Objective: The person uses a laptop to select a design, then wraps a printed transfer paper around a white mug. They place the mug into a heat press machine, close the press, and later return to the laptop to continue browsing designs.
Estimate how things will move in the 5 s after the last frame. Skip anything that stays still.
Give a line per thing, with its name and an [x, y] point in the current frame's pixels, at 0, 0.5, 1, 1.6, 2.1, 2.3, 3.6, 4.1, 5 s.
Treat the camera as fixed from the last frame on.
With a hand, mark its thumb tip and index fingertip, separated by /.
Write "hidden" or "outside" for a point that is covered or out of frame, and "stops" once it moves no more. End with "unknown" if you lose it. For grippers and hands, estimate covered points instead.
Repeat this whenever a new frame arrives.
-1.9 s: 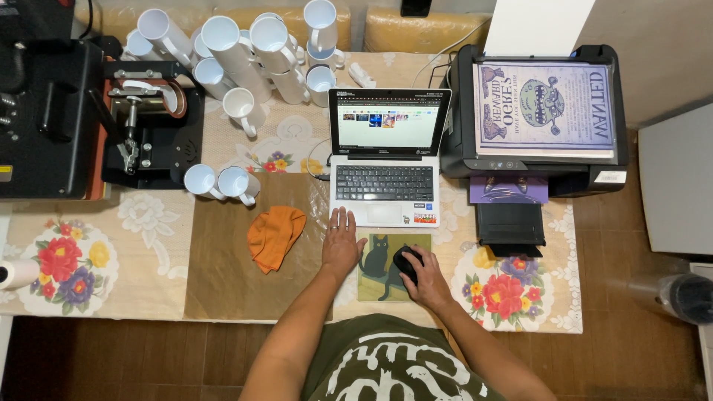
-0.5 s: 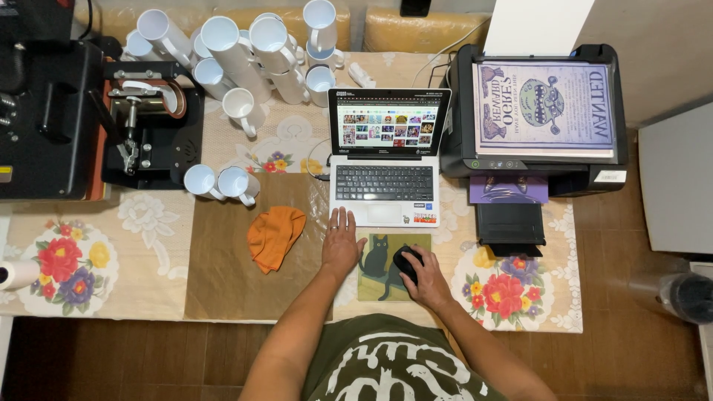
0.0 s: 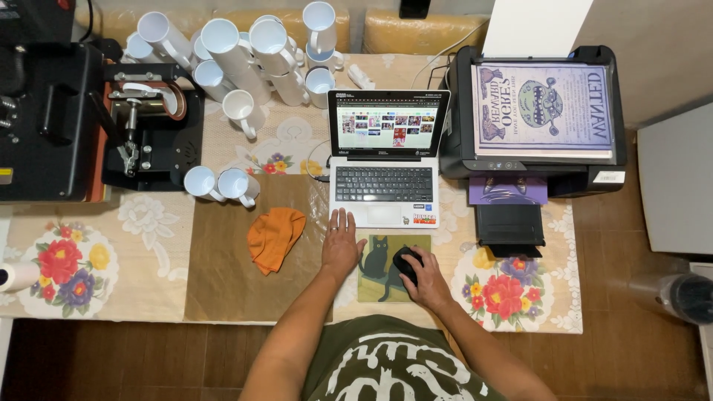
black computer mouse: [407, 263] [407, 262] [408, 255] [406, 256] [406, 256] [405, 255] [395, 249] stops
orange cloth: [275, 237] [275, 237] [275, 237] [275, 237] [275, 237] [275, 237] [270, 237] [135, 165] [144, 154]
mug press lever with black grip: [101, 116] [101, 116] [101, 116] [101, 116] [101, 116] [101, 116] [101, 116] [89, 108] [131, 199]
left hand: [367, 241]/[350, 217] [366, 241]/[350, 216] [366, 242]/[350, 217] [366, 242]/[349, 217] [365, 242]/[349, 217] [366, 242]/[349, 217] [196, 217]/[201, 214] [98, 116]/[84, 109] [133, 228]/[154, 212]
right hand: [401, 274]/[400, 253] [400, 273]/[401, 252] [400, 265]/[404, 243] [399, 266]/[399, 249] [398, 267]/[399, 248] [398, 267]/[399, 249] [277, 233]/[289, 213] [158, 177]/[149, 142] [154, 156]/[152, 141]

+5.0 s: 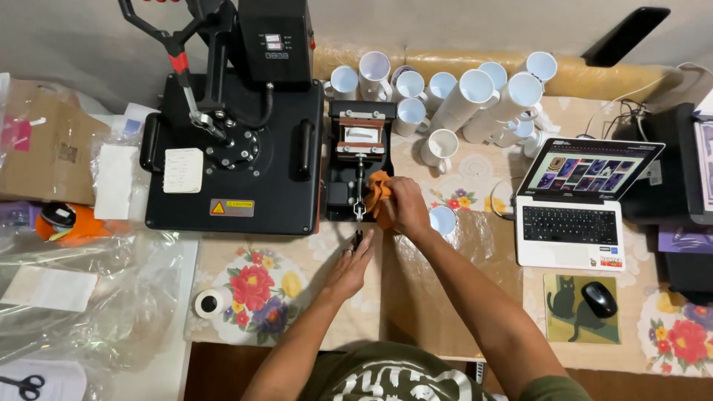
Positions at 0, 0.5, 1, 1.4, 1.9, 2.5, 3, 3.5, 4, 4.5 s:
orange cloth: [380, 197] [357, 145] [389, 146] [433, 182] [455, 288] [485, 270] [464, 250] [475, 265] [490, 315] [489, 320]
white mug: [360, 136] [377, 148] [396, 162] [413, 175] [436, 290] [490, 251] [476, 227] stops
white and brown transfer paper: hidden hidden hidden [411, 150] [427, 192] [427, 192] [433, 188] [427, 186] [460, 184] [481, 282]
left hand: [360, 268]/[372, 251] [373, 250]/[377, 233] [371, 273]/[373, 265] [394, 255]/[391, 242] [434, 255]/[451, 233] [430, 245]/[430, 236] [416, 206]/[417, 199] [422, 181]/[408, 168] [437, 181]/[441, 172] [451, 310]/[452, 279]
right hand: [383, 198]/[387, 184] [368, 135]/[367, 126] [394, 148]/[392, 140] [441, 187]/[443, 171] [456, 292]/[466, 280] [495, 274]/[508, 267] [473, 251]/[486, 243] [490, 270]/[497, 262] [513, 299]/[509, 286] [524, 139]/[551, 114]

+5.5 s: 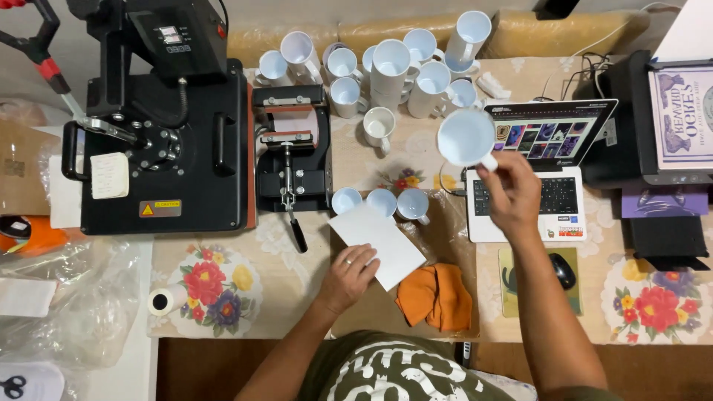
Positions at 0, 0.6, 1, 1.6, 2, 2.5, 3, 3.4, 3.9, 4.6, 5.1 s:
white and brown transfer paper: [377, 244] [397, 251] [359, 233] [385, 216] [391, 226] [392, 246] [410, 261] [431, 262] [463, 277] [436, 269] [430, 259]
white mug: [466, 138] [460, 227] [449, 230] [389, 259] [386, 254] [384, 267] [412, 239] [435, 243] [469, 264] [436, 267] [429, 256]
left hand: [375, 265]/[380, 262] [389, 258]/[392, 256] [341, 249]/[331, 227] [354, 242]/[364, 224] [351, 245]/[367, 223] [345, 264]/[380, 236] [369, 277]/[381, 236] [434, 268]/[422, 220] [460, 241]/[470, 253] [407, 228]/[442, 236] [400, 231]/[426, 222]
right hand: [482, 167]/[483, 164] [476, 253]/[477, 249] [471, 259]/[474, 254] [415, 265]/[422, 263] [408, 266]/[416, 265] [407, 275]/[415, 270] [434, 244]/[445, 254] [452, 247]/[457, 261] [473, 270]/[477, 286] [419, 291]/[454, 293] [429, 274]/[456, 281]

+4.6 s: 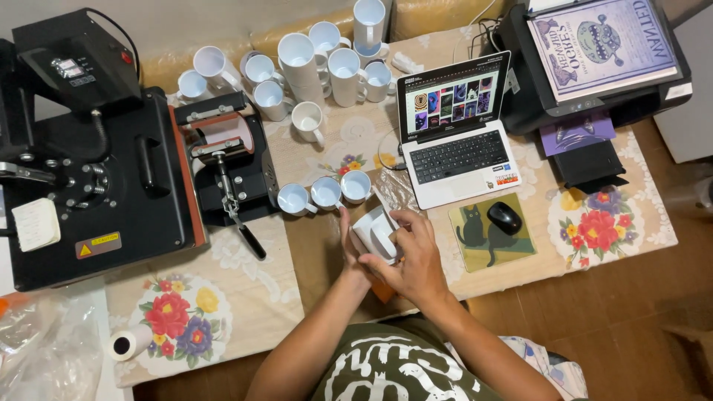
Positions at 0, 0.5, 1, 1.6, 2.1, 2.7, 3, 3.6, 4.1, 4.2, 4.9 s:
white and brown transfer paper: [372, 231] [363, 221] [368, 229] [407, 253] [475, 241] [592, 258] [609, 255] [590, 236] [574, 225] [573, 225] [575, 235]
white mug: [377, 232] [366, 222] [373, 225] [415, 248] [480, 238] [603, 260] [620, 255] [601, 233] [578, 221] [577, 222] [579, 231]
left hand: [345, 205]/[383, 206] [331, 204]/[359, 193] [380, 231]/[375, 210] [417, 269]/[427, 228] [487, 251]/[484, 234] [569, 268]/[571, 253] [601, 262]/[591, 243] [599, 239]/[577, 219] [603, 233]/[569, 205] [603, 235]/[569, 205] [613, 247]/[584, 212]
right hand: [360, 255]/[394, 250] [370, 240]/[396, 240] [383, 239]/[406, 241] [419, 273]/[447, 274] [490, 264]/[517, 265] [645, 283]/[642, 204] [640, 275]/[645, 213] [624, 245]/[627, 205] [604, 238]/[599, 221] [600, 240]/[598, 226] [595, 254]/[605, 244]

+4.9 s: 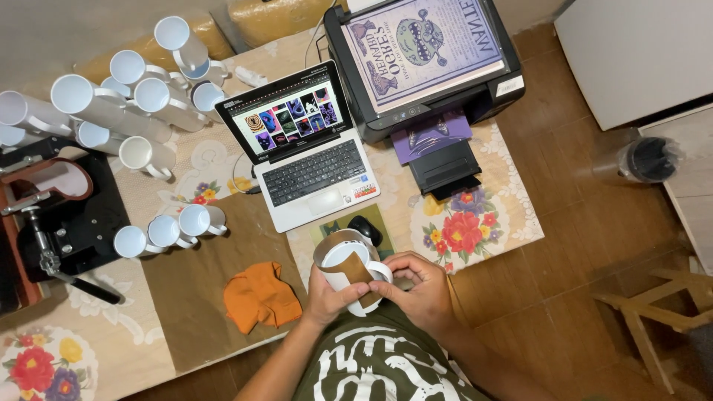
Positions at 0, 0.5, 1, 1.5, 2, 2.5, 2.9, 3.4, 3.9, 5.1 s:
white and brown transfer paper: [345, 271] [340, 266] [338, 266] [308, 266] [211, 302] [112, 331] [84, 341] [66, 321] [58, 321] [52, 312]
white mug: [350, 265] [345, 258] [341, 258] [312, 260] [212, 293] [116, 325] [93, 325] [70, 311] [56, 308] [50, 310]
left hand: [365, 285]/[357, 243] [365, 272]/[347, 235] [365, 270]/[337, 240] [344, 271]/[311, 246] [235, 311]/[208, 271] [116, 323]/[124, 287] [91, 328]/[106, 294] [81, 314]/[93, 288] [49, 307]/[63, 277] [59, 300]/[67, 276]
right hand: [372, 286]/[383, 274] [368, 279]/[375, 268] [365, 279]/[374, 267] [330, 289]/[346, 270] [228, 324]/[252, 299] [108, 351]/[136, 341] [82, 332]/[113, 339] [52, 340]/[76, 335] [71, 315]/[88, 309] [58, 330]/[67, 324]

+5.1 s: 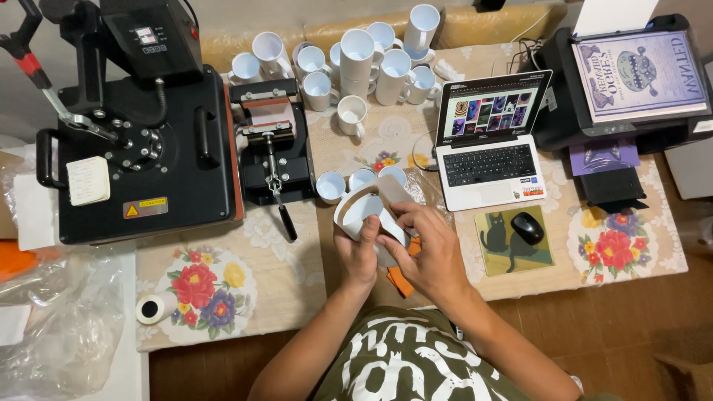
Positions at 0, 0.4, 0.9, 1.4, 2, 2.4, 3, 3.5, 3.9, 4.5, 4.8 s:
white and brown transfer paper: [368, 219] [366, 220] [365, 221] [378, 220] [376, 224] [375, 225] [376, 226] [374, 227] [376, 234] [375, 222] [377, 222]
left hand: [380, 210]/[362, 194] [379, 218]/[359, 193] [385, 218]/[363, 190] [385, 210]/[370, 180] [384, 228]/[381, 196] [390, 233]/[385, 195] [394, 235]/[385, 203] [395, 237]/[384, 199] [388, 243]/[380, 200] [385, 211]/[382, 194] [386, 213]/[383, 194]
right hand: [381, 235]/[398, 230] [382, 235]/[405, 231] [386, 235]/[409, 227] [395, 214]/[418, 213] [395, 218]/[417, 217] [391, 223]/[415, 220] [392, 223]/[413, 221] [391, 232]/[412, 224] [397, 231]/[416, 225] [397, 225]/[408, 221] [397, 228]/[411, 222]

